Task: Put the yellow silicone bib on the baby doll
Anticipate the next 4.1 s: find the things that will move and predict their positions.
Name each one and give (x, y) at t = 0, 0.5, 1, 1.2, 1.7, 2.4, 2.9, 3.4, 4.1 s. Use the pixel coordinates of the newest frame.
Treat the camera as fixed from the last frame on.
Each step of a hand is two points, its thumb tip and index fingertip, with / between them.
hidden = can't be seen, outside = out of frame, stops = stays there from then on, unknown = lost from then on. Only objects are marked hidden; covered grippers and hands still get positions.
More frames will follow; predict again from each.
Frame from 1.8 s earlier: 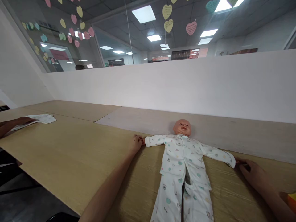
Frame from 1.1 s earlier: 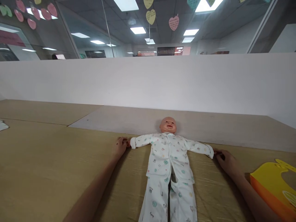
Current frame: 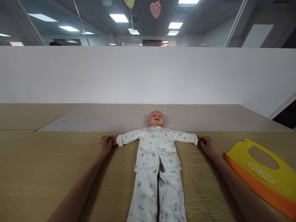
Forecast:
yellow silicone bib: (262, 175) (262, 175) (262, 175) (262, 175) (262, 175) (262, 175) (263, 175) (265, 175) (199, 139)
left hand: (110, 140)/(113, 139) (110, 139)/(113, 139) (111, 139)/(114, 139) (111, 139)/(114, 139) (111, 139)/(114, 140) (112, 139)/(114, 140) (112, 139)/(114, 139) (112, 138)/(114, 139) (122, 131)/(125, 133)
right hand: (201, 141)/(198, 140) (202, 142)/(198, 139) (201, 142)/(198, 140) (202, 141)/(198, 140) (202, 141)/(199, 140) (212, 140)/(210, 138) unknown

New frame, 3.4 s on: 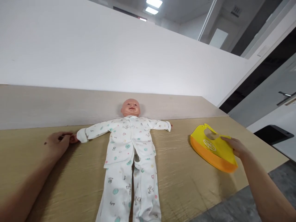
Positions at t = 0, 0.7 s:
yellow silicone bib: (212, 147) (180, 126)
left hand: (67, 136)/(71, 137) (82, 126)/(87, 127)
right hand: (220, 137)/(220, 140) (195, 91)/(184, 89)

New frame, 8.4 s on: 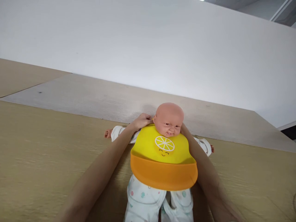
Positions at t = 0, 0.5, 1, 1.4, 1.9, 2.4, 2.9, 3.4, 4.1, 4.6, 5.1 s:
yellow silicone bib: (164, 154) (164, 154) (162, 153) (161, 151) (159, 146) (160, 144) (162, 146) (161, 144) stops
baby doll in white pajamas: (162, 175) (162, 174) (162, 174) (161, 171) stops
left hand: (157, 123)/(154, 125) (155, 124)/(154, 122) (151, 123)/(156, 117) (150, 122)/(156, 115) (149, 122)/(153, 119) (150, 124)/(148, 116) (137, 141)/(138, 133) (95, 135)/(91, 144) (99, 137)/(100, 136) stops

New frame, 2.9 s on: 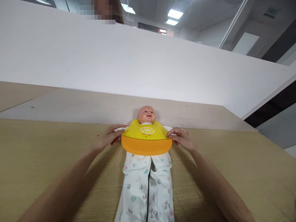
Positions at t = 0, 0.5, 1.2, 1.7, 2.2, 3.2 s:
left hand: (127, 130)/(127, 128) (92, 133)/(90, 141) (95, 138)/(95, 139) stops
right hand: (169, 137)/(168, 137) (199, 136)/(201, 141) (198, 139)/(199, 142) stops

